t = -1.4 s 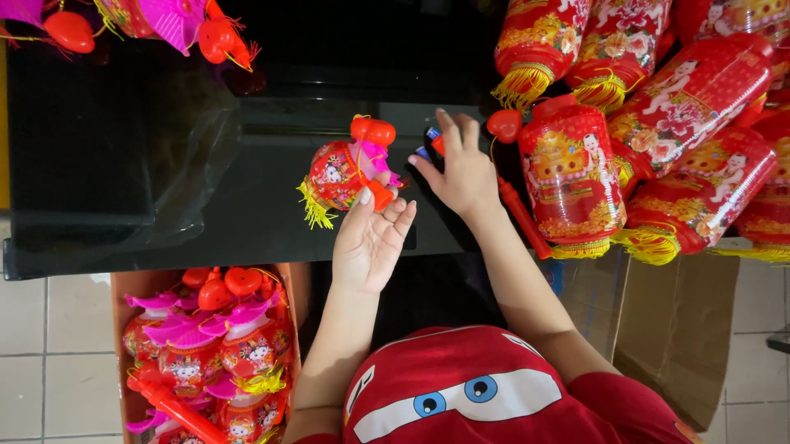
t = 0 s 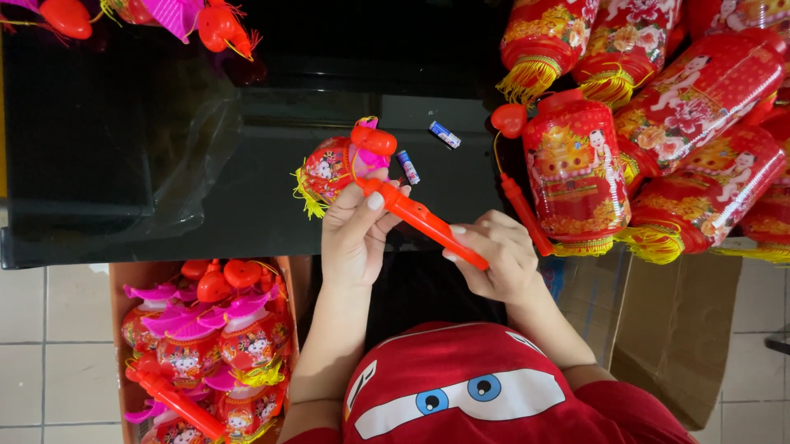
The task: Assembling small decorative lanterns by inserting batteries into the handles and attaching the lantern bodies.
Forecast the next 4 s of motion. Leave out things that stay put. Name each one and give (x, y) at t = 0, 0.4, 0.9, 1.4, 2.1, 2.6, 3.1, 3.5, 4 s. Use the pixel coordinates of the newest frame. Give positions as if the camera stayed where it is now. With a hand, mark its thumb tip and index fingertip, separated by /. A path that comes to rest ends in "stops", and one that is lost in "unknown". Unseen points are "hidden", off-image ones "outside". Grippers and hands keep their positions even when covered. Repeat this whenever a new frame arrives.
small red lantern with pink top and red handle: (343, 170) (332, 174) (329, 176) (326, 178) (327, 179) (319, 189) (370, 208) (255, 306) (129, 371)
left hand: (380, 197)/(380, 173) (385, 199)/(382, 172) (382, 200)/(378, 173) (387, 202)/(384, 174) (392, 202)/(386, 172) (404, 217)/(393, 183) (379, 265)/(246, 198) (320, 312)/(229, 286) (181, 360)/(98, 370)
right hand: (447, 253)/(450, 234) (447, 244)/(470, 215) (443, 243)/(469, 215) (444, 239)/(466, 214) (437, 232)/(445, 217) (451, 216)/(435, 234) (453, 251)/(419, 241) (337, 236)/(309, 239) (212, 318)/(193, 287)

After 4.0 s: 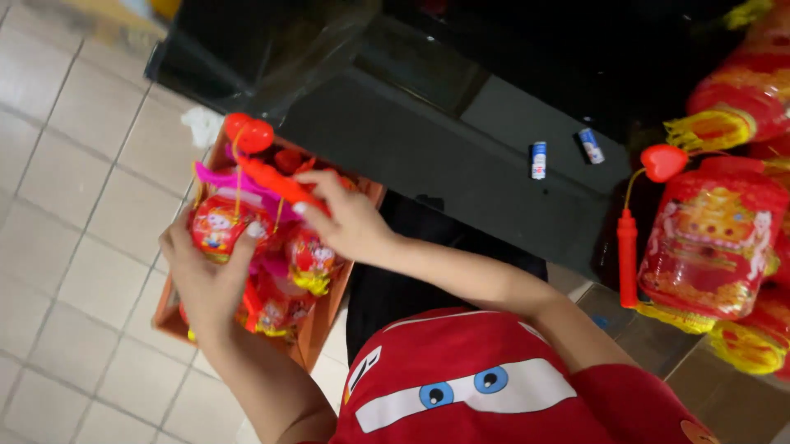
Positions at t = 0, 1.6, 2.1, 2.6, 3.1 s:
small red lantern with pink top and red handle: (232, 220) (248, 159) stops
blue and white AA battery: (538, 160) (529, 149) (546, 158) (565, 154) (587, 150)
blue and white AA battery: (591, 146) (591, 146) (587, 134) (595, 130) (598, 130)
left hand: (265, 234)/(196, 206) (617, 408)/(547, 324) unknown
right hand: (300, 211)/(297, 176) (498, 147)/(508, 136) (544, 149)/(563, 134) (558, 141)/(569, 131) (564, 144)/(575, 135)

